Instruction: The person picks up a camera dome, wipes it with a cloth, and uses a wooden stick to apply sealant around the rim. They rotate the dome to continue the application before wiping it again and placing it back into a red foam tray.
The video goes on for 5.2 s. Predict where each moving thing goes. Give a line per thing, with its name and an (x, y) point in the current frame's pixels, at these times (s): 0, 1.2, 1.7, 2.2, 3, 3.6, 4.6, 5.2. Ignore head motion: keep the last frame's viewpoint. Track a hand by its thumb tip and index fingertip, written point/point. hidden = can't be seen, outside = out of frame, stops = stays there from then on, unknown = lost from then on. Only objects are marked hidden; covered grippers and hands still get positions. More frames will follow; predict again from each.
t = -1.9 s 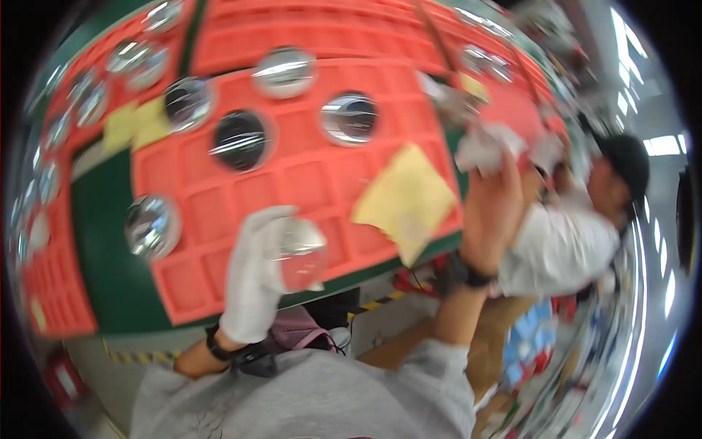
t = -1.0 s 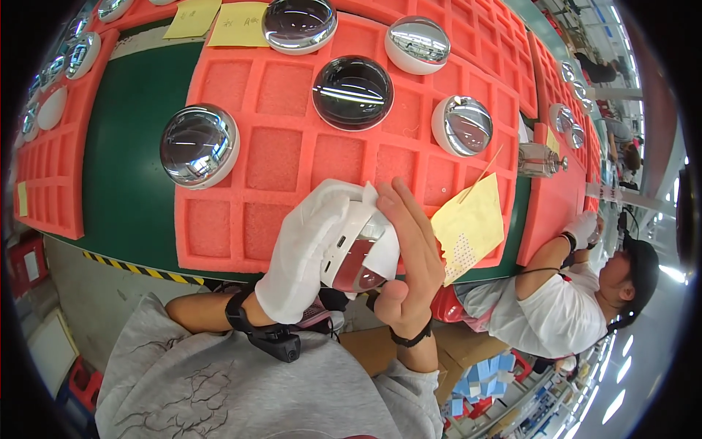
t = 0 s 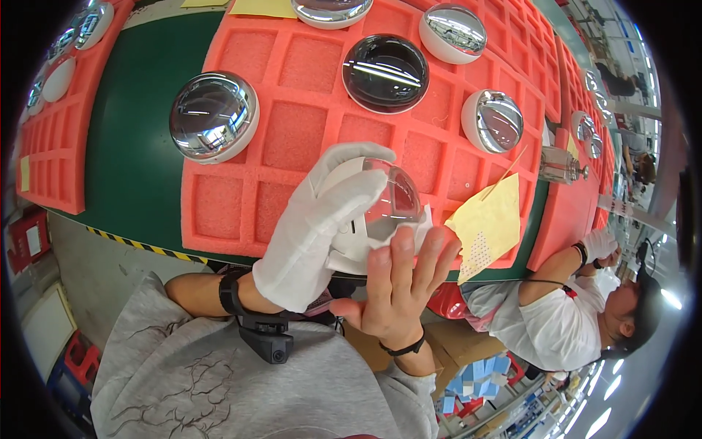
clear dome with white base: (375, 206) (368, 198) (386, 196) (382, 205) (365, 193) (369, 186) (379, 192) (378, 191)
white wiping cloth: (384, 244) (385, 208) (382, 231) (420, 223) (433, 193) stops
thin wooden stick: (505, 175) (505, 175) (505, 175) (505, 175) (505, 175) (522, 281) (486, 222) (488, 218)
left hand: (377, 179)/(381, 154) (373, 166)/(380, 149) (372, 170)/(383, 150) (338, 149)/(375, 148) (324, 126)/(391, 153) (304, 122)/(389, 160) (328, 145)/(374, 158) (325, 146)/(366, 154)
right hand: (324, 307)/(366, 236) (363, 267)/(411, 187) (329, 296)/(375, 221) (393, 267)/(425, 194) (514, 210)/(519, 187) (503, 259)/(518, 248) (505, 221)/(450, 221) (487, 219)/(447, 210)

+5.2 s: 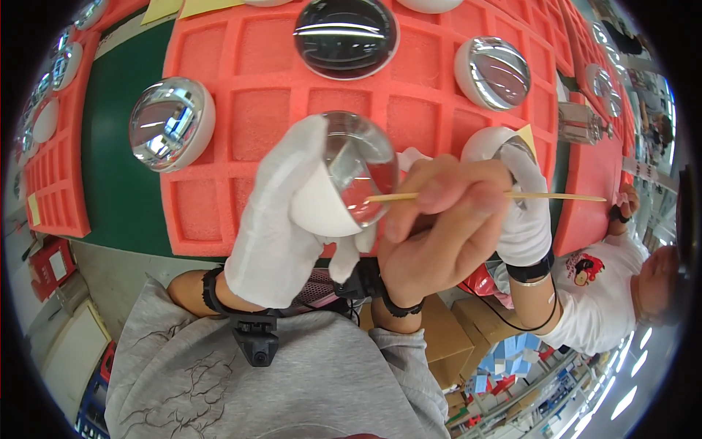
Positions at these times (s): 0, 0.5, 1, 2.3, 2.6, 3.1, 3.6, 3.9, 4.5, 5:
clear dome with white base: (344, 175) (316, 228) (332, 231) (342, 234) stops
clear dome with white base: (497, 157) (497, 157) (497, 157) (492, 169) (445, 181) (381, 203) (328, 256) (319, 239) (323, 280) (281, 273)
thin wooden stick: (486, 195) (381, 246) (374, 255) (532, 213) (514, 230) (492, 236) (481, 281) (479, 263) (479, 314) (449, 291)
left hand: (267, 134)/(335, 132) (263, 204)/(330, 167) (335, 306)/(337, 181) (337, 288)/(369, 183) (336, 259)/(346, 130) (344, 265)/(334, 90) (289, 367)/(347, 103) (305, 376)/(279, 83) (294, 393)/(301, 160) (284, 373)/(206, 164)
right hand: (484, 198)/(430, 189) (303, 294)/(385, 203) (310, 284)/(378, 210) (438, 180)/(545, 154) (379, 207)/(508, 152) (336, 219)/(449, 156) (302, 261)/(402, 210) (287, 304)/(498, 143) (324, 282)/(443, 235) (278, 328)/(446, 191)

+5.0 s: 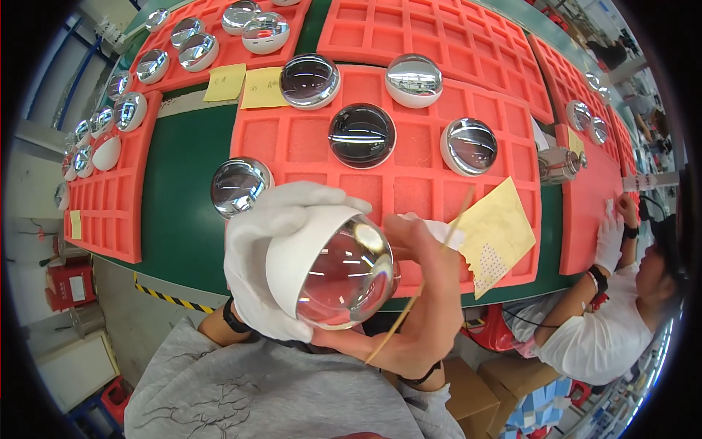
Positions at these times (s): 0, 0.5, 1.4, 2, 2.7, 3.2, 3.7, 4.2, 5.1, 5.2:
clear dome with white base: (330, 267) (325, 291) (339, 272) (336, 261) (329, 259) (328, 256) (303, 254) (305, 260) (166, 271) (160, 265)
thin wooden stick: (424, 280) (416, 313) (408, 299) (407, 271) (407, 277) (402, 287) (386, 274) (384, 276) (392, 281) (391, 281)
left hand: (320, 352)/(304, 206) (316, 350)/(343, 254) (309, 316)/(349, 201) (299, 323)/(329, 185) (282, 300)/(327, 187) (280, 281)/(336, 182) (210, 273)/(306, 178) (228, 283)/(310, 190) (104, 334)/(184, 163) (106, 329)/(177, 167)
right hand: (318, 325)/(414, 223) (338, 317)/(373, 278) (336, 316)/(373, 264) (312, 313)/(393, 216) (329, 287)/(377, 232) (346, 280)/(364, 249) (311, 293)/(376, 222) (320, 289)/(362, 226) (330, 305)/(383, 247) (332, 304)/(386, 246)

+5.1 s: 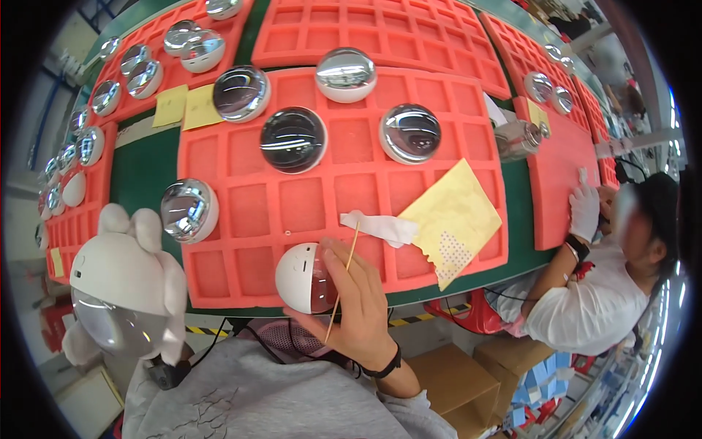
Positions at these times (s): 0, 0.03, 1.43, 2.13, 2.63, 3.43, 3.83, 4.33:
clear dome with white base: (309, 278) (306, 277) (486, 139) stops
clear dome with white base: (118, 296) (114, 292) (357, 150) (344, 182) (357, 191) (341, 189) stops
thin wooden stick: (342, 282) (341, 282) (478, 119) (466, 150) (465, 163) (476, 109) (506, 193) (461, 202)
left hand: (80, 358)/(121, 197) (81, 353)/(118, 200) (408, 190)/(366, 96) (397, 216)/(338, 127) (397, 222)/(355, 134) (390, 229)/(341, 135) (395, 219)/(342, 132) (381, 225)/(334, 130)
right hand: (286, 313)/(325, 249) (288, 311)/(328, 248) (493, 118)/(457, 108) (455, 152)/(419, 150) (455, 165)/(427, 160) (503, 127)/(476, 104) (509, 187)/(491, 140) (434, 188)/(419, 172)

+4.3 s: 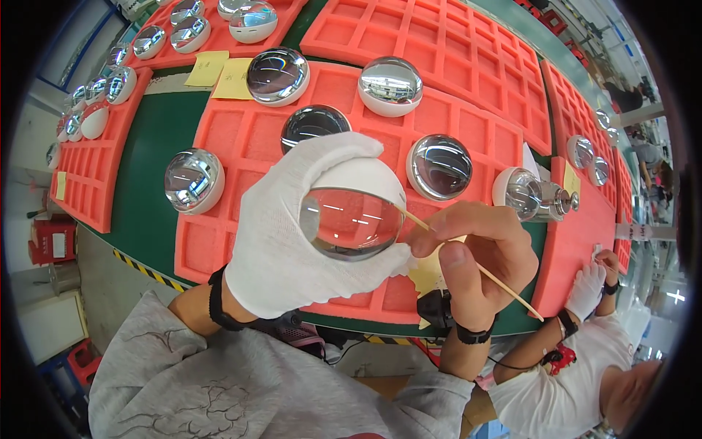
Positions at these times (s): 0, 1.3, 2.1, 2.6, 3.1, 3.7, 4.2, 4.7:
clear dome with white base: (352, 210) (348, 220) (350, 231) (354, 237) (360, 242) (359, 239) (341, 244) (286, 274)
thin wooden stick: (472, 263) (445, 273) (441, 287) (450, 292) (455, 293) (449, 291) (480, 307) (345, 345)
left hand: (383, 257)/(363, 146) (388, 264)/(369, 164) (383, 266)/(377, 169) (391, 278)/(378, 177) (393, 278)/(390, 179) (393, 279)/(388, 180) (369, 292)/(367, 201) (282, 307)/(290, 236)
right hand: (449, 239)/(439, 219) (409, 235)/(403, 217) (403, 242)/(409, 234) (406, 243)/(417, 243) (409, 245)/(416, 241) (413, 249)/(415, 240) (445, 269)/(436, 252) (334, 332)/(334, 306)

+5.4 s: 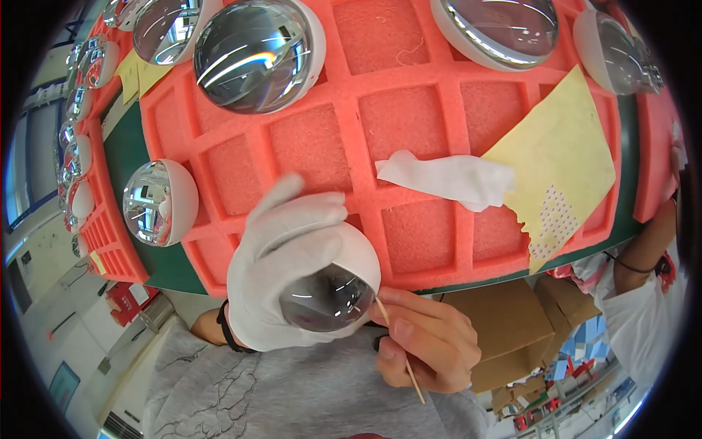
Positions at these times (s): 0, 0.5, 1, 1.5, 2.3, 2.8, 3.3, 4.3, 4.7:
thin wooden stick: (400, 349) (400, 349) (396, 353) (395, 347) (408, 347) (420, 349) (417, 341) (412, 348) (410, 340)
left hand: (365, 295)/(342, 243) (364, 283)/(351, 235) (370, 296)/(344, 230) (371, 294)/(333, 228) (370, 283)/(335, 224) (370, 278)/(338, 223) (368, 280)/(329, 217) (379, 295)/(326, 221) (377, 293)/(329, 219)
right hand: (383, 324)/(393, 319) (380, 328)/(386, 315) (376, 332)/(381, 310) (376, 319)/(382, 300) (387, 318)/(384, 298) (396, 317)/(392, 292) (396, 309)/(385, 285) (390, 320)/(396, 297) (391, 315)/(393, 294)

